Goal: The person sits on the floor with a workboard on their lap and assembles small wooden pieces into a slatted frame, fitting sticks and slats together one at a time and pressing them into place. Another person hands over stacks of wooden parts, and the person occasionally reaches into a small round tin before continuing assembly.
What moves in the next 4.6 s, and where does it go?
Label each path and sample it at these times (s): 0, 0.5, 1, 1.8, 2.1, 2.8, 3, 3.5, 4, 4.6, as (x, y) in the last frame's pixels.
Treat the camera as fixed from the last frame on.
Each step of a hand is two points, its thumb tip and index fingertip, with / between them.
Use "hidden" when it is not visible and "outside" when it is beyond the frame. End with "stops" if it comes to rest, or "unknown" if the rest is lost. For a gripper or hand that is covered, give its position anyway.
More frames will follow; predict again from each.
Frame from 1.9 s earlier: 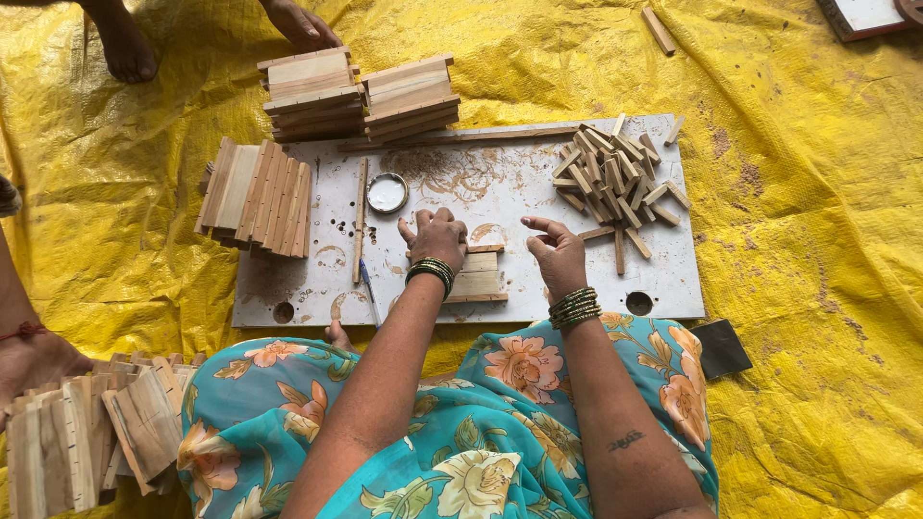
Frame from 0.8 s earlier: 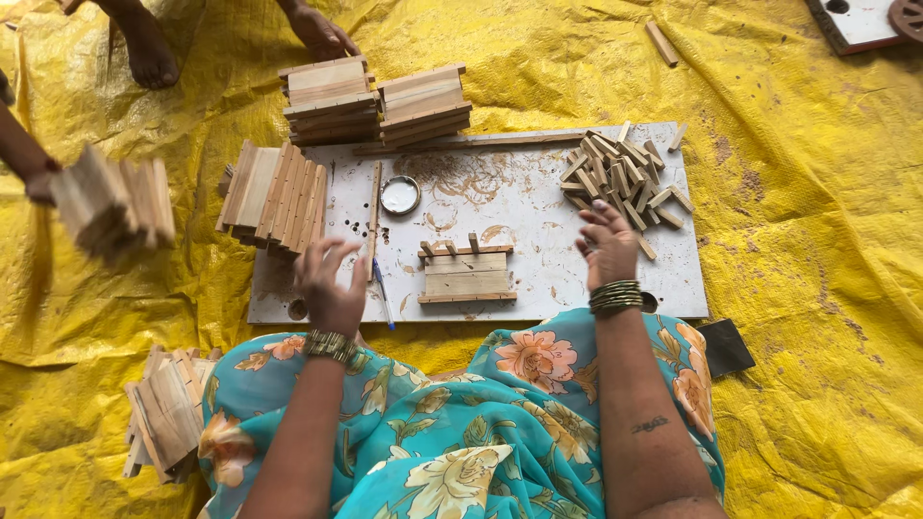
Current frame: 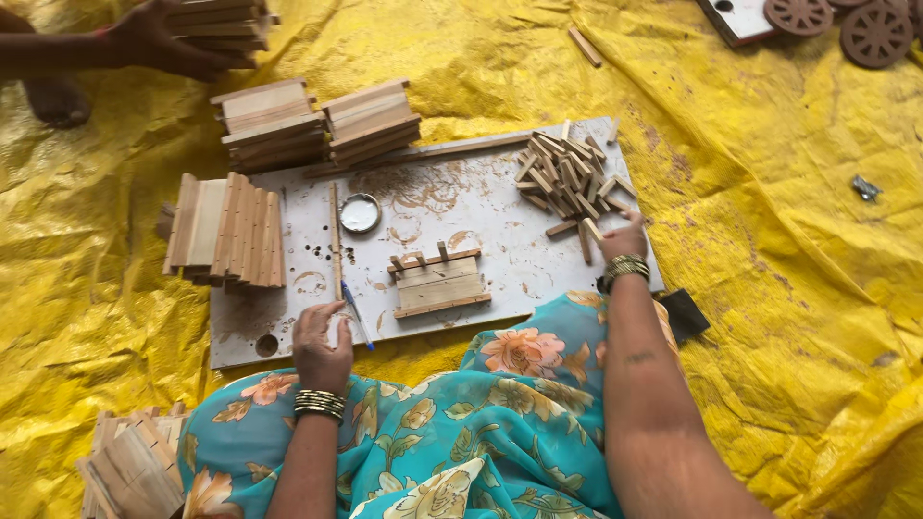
short wooden stick: (521, 256) (474, 270) (460, 273) (449, 272) (448, 273) (446, 273) (447, 273) (451, 276) stops
left hand: (344, 322)/(341, 303) (480, 287)/(467, 262) (448, 283)/(452, 266) (448, 284)/(452, 262) (447, 284)/(450, 264) (444, 285)/(446, 264) (446, 285)/(447, 263) (447, 288)/(452, 272) (453, 289)/(460, 272) (455, 289)/(458, 269)
right hand: (595, 238)/(625, 205) (493, 283)/(493, 246) (486, 290)/(466, 249) (478, 295)/(455, 264) (478, 292)/(454, 264) (492, 288)/(449, 266) (496, 288)/(450, 267) (491, 280)/(450, 268) (498, 270)/(463, 266) (495, 281)/(451, 273)

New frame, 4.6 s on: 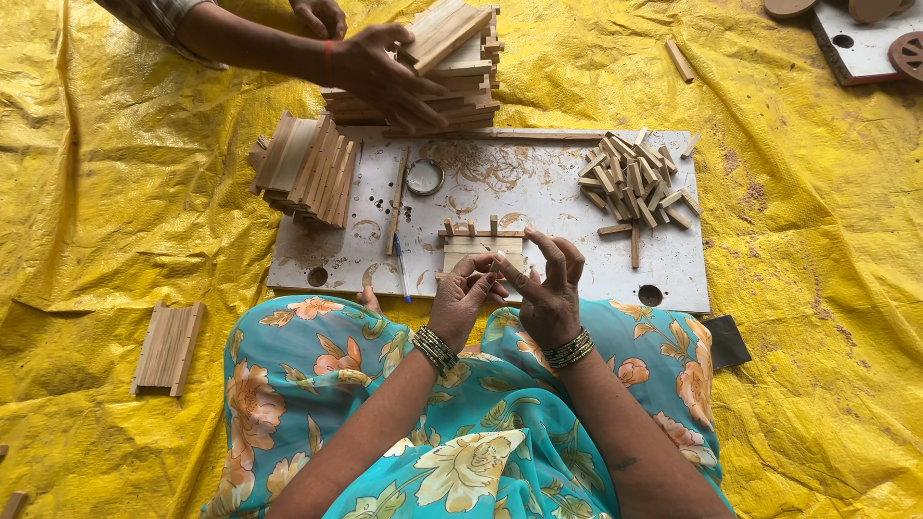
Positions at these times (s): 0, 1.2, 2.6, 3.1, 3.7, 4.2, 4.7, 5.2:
short wooden stick: (495, 265) (498, 265) (508, 262) (576, 223) (541, 231) stops
left hand: (493, 276)/(501, 259) (494, 277)/(501, 258) (504, 276)/(494, 263) (427, 273)/(425, 260) (485, 312)/(461, 282) unknown
right hand: (534, 276)/(493, 257) (538, 279)/(516, 251) (527, 278)/(530, 249) (600, 225)/(625, 198) (560, 233)/(568, 197) (565, 237)/(572, 202) stops

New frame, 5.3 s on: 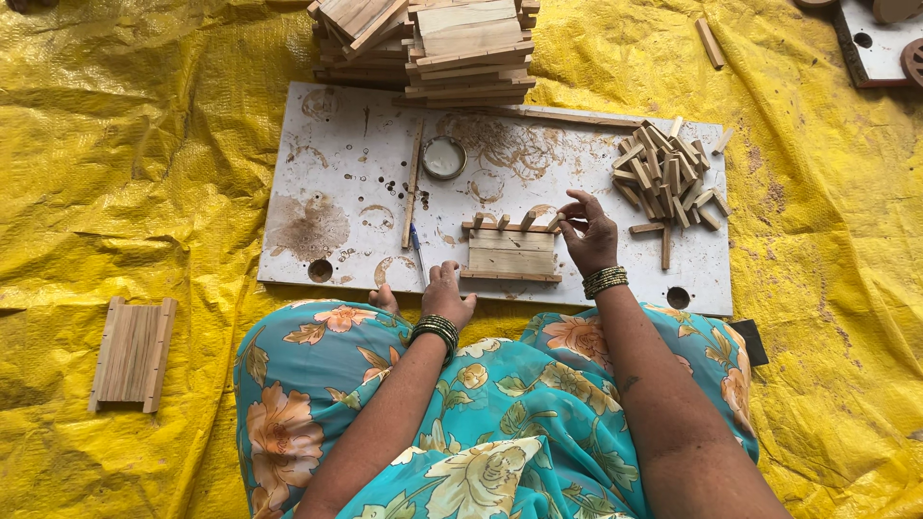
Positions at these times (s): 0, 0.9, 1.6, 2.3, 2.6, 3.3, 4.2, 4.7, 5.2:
small round tin of white glue: (443, 157) (443, 157) (443, 157) (443, 157) (443, 157) (443, 157) (443, 157) (443, 157) (462, 162)
short wooden stick: (648, 228) (648, 228) (648, 228) (648, 228) (648, 228) (641, 230) (362, 254) (330, 231) (354, 230)
right hand: (557, 218)/(565, 187) (555, 217)/(564, 188) (557, 219)/(569, 181) (696, 199)/(741, 178) (722, 227)/(754, 213) (623, 227)/(631, 198) (456, 314)/(461, 278) (421, 224)/(434, 173) (454, 188)/(479, 122)

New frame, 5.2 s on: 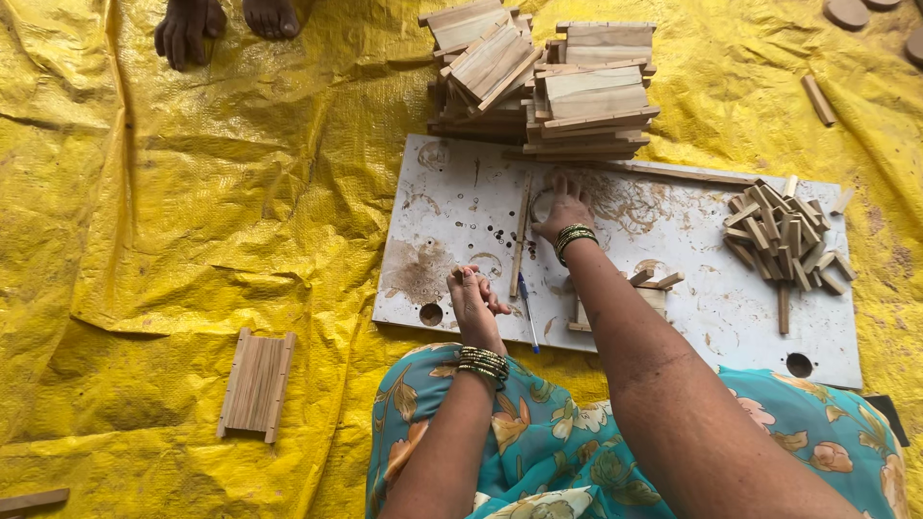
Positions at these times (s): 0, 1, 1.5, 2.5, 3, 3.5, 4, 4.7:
small round tin of white glue: (549, 208) (675, 221) (674, 294) (699, 301) stops
short wooden stick: (460, 275) (417, 268) (435, 273) (471, 282) stops
left hand: (464, 270)/(476, 270) (412, 251)/(422, 253) (439, 262)/(439, 257) (471, 271)/(467, 277) stops
right hand: (528, 228)/(557, 165) (645, 242)/(672, 171) (642, 302)/(676, 243) (630, 256)/(654, 217) (630, 256)/(651, 218) stops

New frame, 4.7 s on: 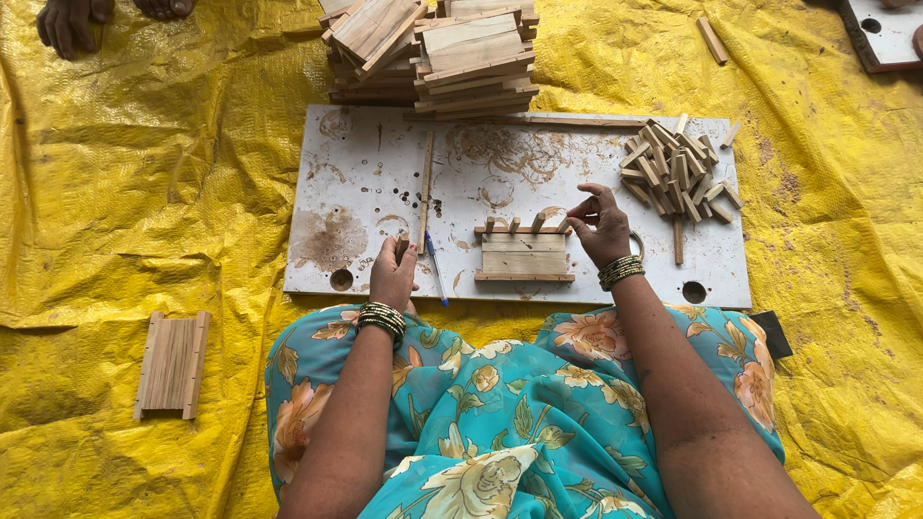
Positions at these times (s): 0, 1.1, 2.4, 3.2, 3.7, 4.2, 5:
right hand: (564, 214)/(576, 179) (564, 215)/(574, 181) (543, 219)/(539, 182) (544, 217)/(539, 182) (547, 217)/(539, 184) (547, 217)/(539, 185) (590, 201)/(594, 171)

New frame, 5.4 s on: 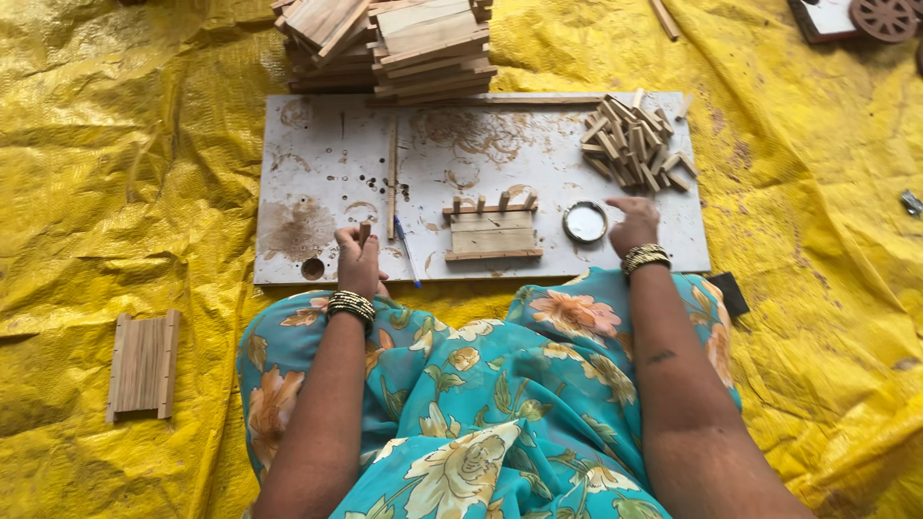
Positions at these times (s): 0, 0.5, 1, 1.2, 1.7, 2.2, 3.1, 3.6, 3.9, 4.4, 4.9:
short wooden stick: (363, 234) (370, 230) (401, 254) (413, 263) (443, 287) (451, 285) (458, 277) (499, 240) (487, 237) stops
left hand: (375, 228)/(365, 228) (387, 228)/(388, 226) (544, 358)/(544, 347) (530, 353)/(537, 342) (459, 281)/(461, 273) (465, 282)/(469, 270) (464, 277)/(463, 266) (501, 244)/(502, 229) (489, 244)/(487, 229) stops
right hand: (618, 216)/(600, 189) (610, 215)/(596, 179) (554, 232)/(543, 197) (522, 260)/(503, 227) (556, 230)/(542, 198) (604, 217)/(587, 184) (600, 214)/(589, 178) (532, 243)/(524, 217) (518, 246)/(503, 230) (521, 244)/(501, 228) (526, 243)/(497, 224)

